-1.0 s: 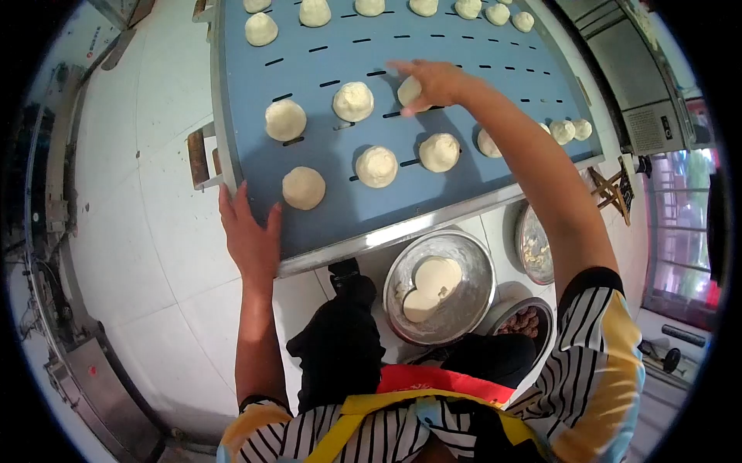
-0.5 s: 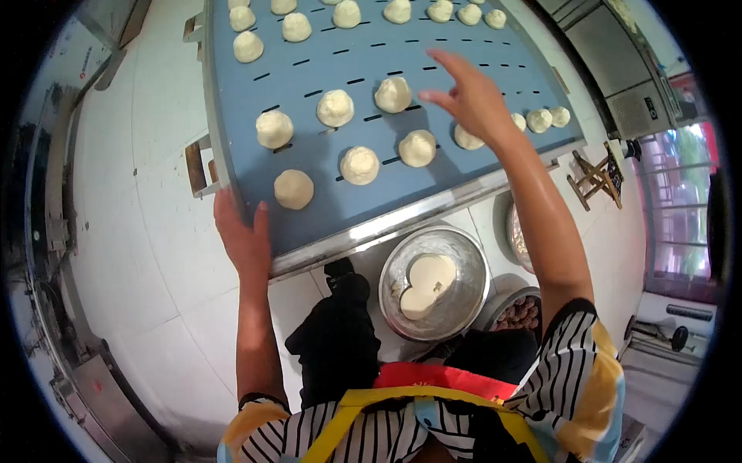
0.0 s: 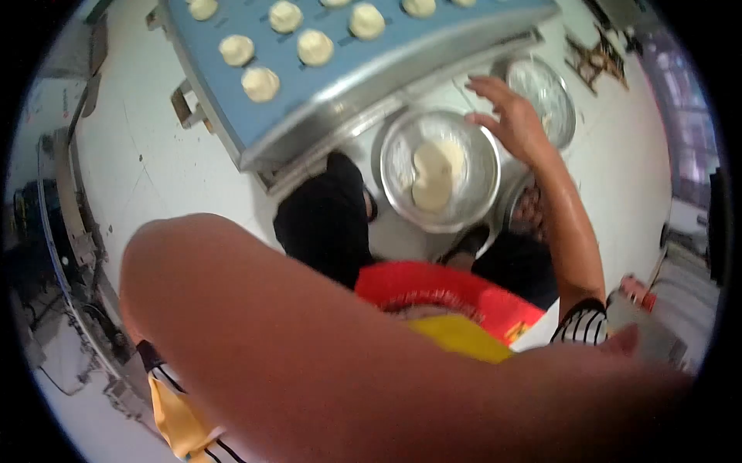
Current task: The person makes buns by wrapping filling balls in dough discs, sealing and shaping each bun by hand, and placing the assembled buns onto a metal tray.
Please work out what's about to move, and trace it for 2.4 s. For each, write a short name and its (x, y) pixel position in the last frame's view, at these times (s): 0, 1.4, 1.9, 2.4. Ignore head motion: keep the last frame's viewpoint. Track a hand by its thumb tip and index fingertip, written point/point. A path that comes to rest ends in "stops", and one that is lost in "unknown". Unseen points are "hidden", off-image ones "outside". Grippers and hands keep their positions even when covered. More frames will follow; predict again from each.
left hand: (469, 276)/(511, 252) (371, 188)/(383, 163) (368, 199)/(381, 165) (396, 194)/(411, 159)
right hand: (471, 116)/(471, 85) (325, 5)/outside (434, 64)/(434, 70) (433, 155)/(445, 150)

